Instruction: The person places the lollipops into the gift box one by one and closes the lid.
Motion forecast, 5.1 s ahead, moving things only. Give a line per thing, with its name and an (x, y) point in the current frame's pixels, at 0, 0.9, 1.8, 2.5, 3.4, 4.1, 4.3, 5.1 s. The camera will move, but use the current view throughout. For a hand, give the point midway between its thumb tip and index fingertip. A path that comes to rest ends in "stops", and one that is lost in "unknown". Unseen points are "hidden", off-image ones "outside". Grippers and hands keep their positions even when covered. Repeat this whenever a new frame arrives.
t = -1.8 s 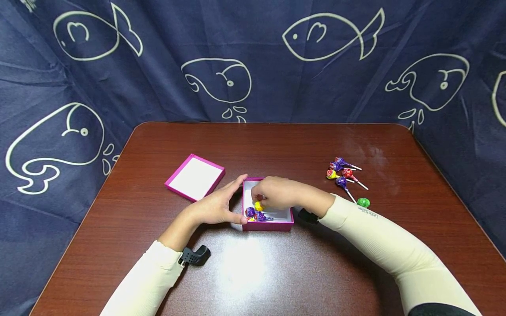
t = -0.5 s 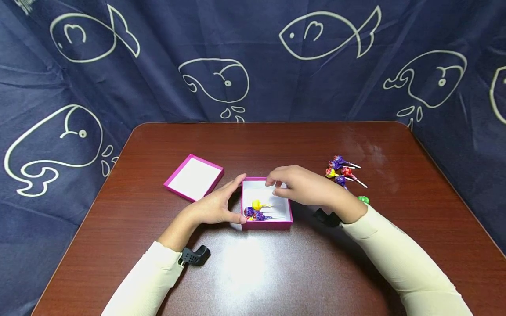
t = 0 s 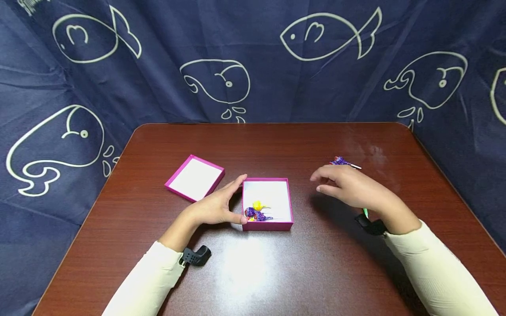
green lollipop: (365, 212) (365, 212) (362, 201) (345, 193) (322, 181) (292, 176) (284, 176) (258, 187)
right hand: (319, 186) (367, 199) (365, 200) (347, 193) (327, 182) (297, 176) (289, 177) (263, 190)

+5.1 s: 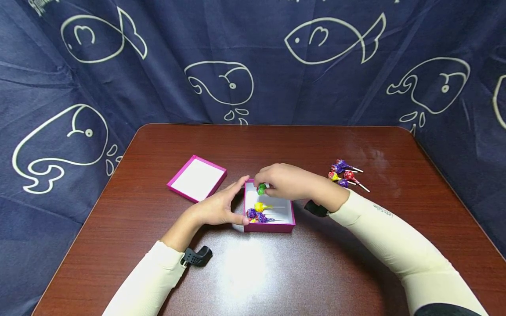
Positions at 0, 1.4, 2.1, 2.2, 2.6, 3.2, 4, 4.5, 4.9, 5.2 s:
green lollipop: (262, 189) (251, 202) stops
right hand: (266, 191) (259, 200) (264, 200) (265, 200) (265, 202) (287, 178) (338, 172) (350, 179) (348, 183) (346, 183)

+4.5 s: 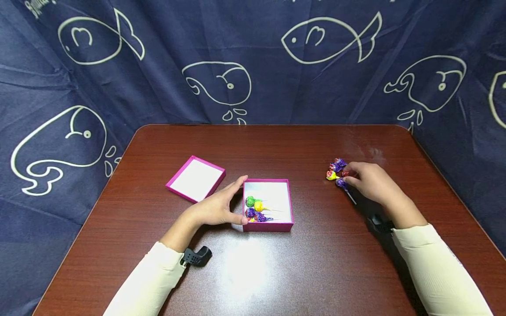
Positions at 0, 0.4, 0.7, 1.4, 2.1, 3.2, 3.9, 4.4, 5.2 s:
purple lollipop: (342, 183) (340, 183) (340, 182) (335, 179) (316, 175) (284, 179) (261, 189) (257, 194) (257, 195)
right hand: (348, 178) (346, 181) (344, 182) (338, 180) (320, 177) (288, 181) (266, 191) stops

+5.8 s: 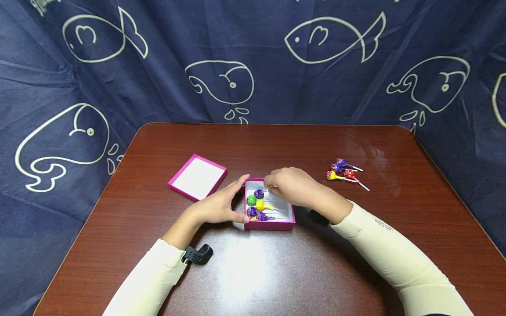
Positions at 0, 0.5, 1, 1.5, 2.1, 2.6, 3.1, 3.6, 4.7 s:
right hand: (274, 191) (275, 195) (267, 193) (265, 200) (261, 202) (265, 208) (267, 208) (267, 207) (323, 170)

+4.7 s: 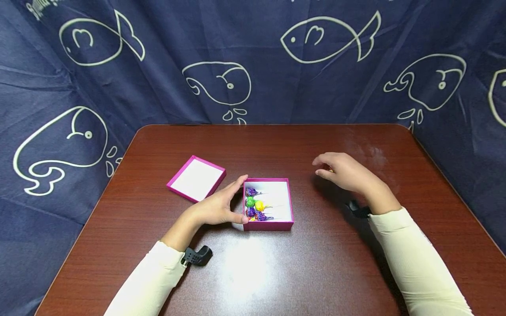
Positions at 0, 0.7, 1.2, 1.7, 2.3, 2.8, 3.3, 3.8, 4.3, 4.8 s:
red and yellow lollipop: hidden (329, 175) (329, 177) (324, 178) (316, 185) (302, 183) (278, 181) (265, 185) (259, 192) (258, 195)
right hand: (321, 169) (335, 176) (336, 178) (330, 180) (320, 186) (306, 185) (284, 182) (270, 186) (264, 192) (264, 194)

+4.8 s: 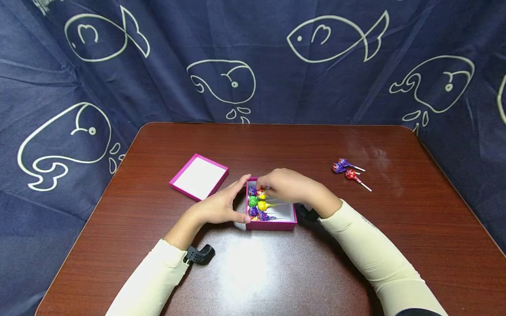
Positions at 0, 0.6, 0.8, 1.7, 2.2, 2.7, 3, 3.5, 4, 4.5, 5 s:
red lollipop: (352, 175) (352, 175) (352, 175) (352, 175) (352, 175) (352, 175) (352, 175) (352, 175) (340, 170) (311, 172) (285, 182)
right hand: (267, 194) (267, 196) (269, 195) (276, 188) (324, 161) (349, 165) (354, 170) (356, 176) (343, 174) (315, 176) (290, 186)

